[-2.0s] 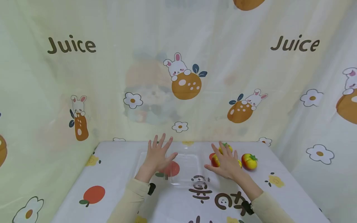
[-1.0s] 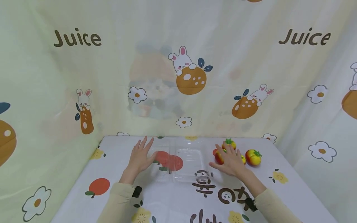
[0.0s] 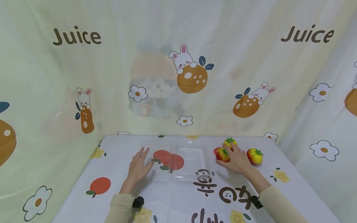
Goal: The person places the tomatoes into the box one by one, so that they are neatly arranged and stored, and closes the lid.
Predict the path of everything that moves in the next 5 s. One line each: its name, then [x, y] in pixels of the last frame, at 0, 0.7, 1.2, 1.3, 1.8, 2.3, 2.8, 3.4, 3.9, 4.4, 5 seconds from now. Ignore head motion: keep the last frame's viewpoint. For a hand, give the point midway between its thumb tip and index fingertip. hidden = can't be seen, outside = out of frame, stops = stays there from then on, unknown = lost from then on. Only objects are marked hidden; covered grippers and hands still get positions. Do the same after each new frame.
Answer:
red and yellow tomato: [230, 144] [230, 144] [230, 144] [230, 144] [229, 144] [229, 144] [229, 144] [230, 142] [218, 133] [197, 141] [191, 149]
left hand: [157, 153] [152, 155] [150, 155] [149, 155] [146, 155] [145, 154] [143, 148] [147, 150] stops
right hand: [224, 151] [228, 144] [233, 139] [234, 139] [235, 141] [234, 141] [233, 140] [233, 138] [222, 130] [201, 137] [195, 145]

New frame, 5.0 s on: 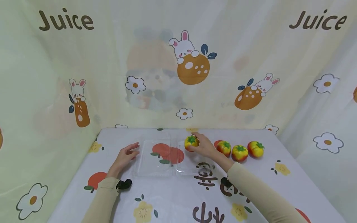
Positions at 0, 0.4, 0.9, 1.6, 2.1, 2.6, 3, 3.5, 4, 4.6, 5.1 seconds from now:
red and yellow tomato: [191, 144] [191, 145] [190, 145] [186, 144] stops
right hand: [195, 139] [195, 140] [195, 140] [190, 140] [189, 140] [195, 135] [221, 127] [261, 140] [261, 144] [261, 143] [259, 146]

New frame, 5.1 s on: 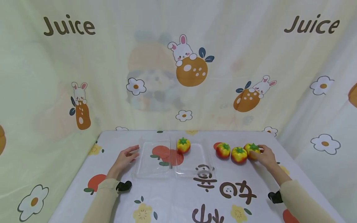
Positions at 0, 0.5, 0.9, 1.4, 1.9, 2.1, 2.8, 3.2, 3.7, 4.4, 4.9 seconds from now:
red and yellow tomato: [252, 152] [255, 147] [244, 137] [217, 136] [201, 140] [200, 141] [198, 142] stops
right hand: [258, 148] [261, 143] [250, 133] [224, 131] [207, 136] [206, 137] [204, 138] [204, 140] [203, 141] [204, 143] [220, 136]

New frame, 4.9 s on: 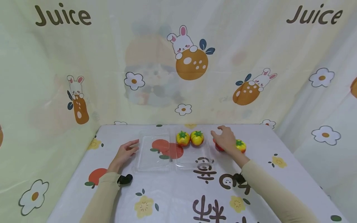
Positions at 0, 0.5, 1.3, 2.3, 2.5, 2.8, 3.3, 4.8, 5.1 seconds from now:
red and yellow tomato: [240, 146] [240, 146] [238, 148] [237, 143] [236, 142] [230, 139] [213, 138] [184, 152] [184, 154]
right hand: [220, 130] [247, 141] [245, 146] [244, 141] [242, 140] [236, 137] [220, 137] [192, 151] [192, 152]

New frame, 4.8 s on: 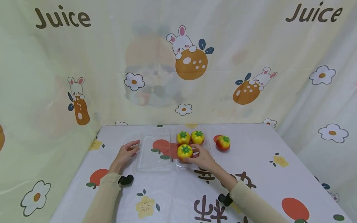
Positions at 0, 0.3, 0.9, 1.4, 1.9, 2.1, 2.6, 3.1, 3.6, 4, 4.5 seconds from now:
right hand: [192, 151] [192, 152] [193, 153] [198, 145] [219, 132] [230, 132] [235, 138] [233, 140] stops

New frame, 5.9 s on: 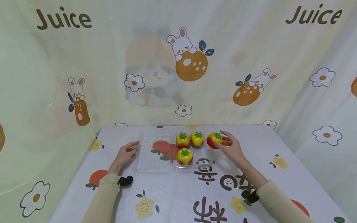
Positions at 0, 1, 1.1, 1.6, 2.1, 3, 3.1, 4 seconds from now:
red and yellow tomato: [214, 140] [206, 144] [206, 145] [203, 147] [200, 150] [200, 152] [200, 152] [201, 156]
right hand: [222, 136] [213, 141] [213, 141] [210, 144] [208, 147] [206, 149] [206, 150] [207, 153]

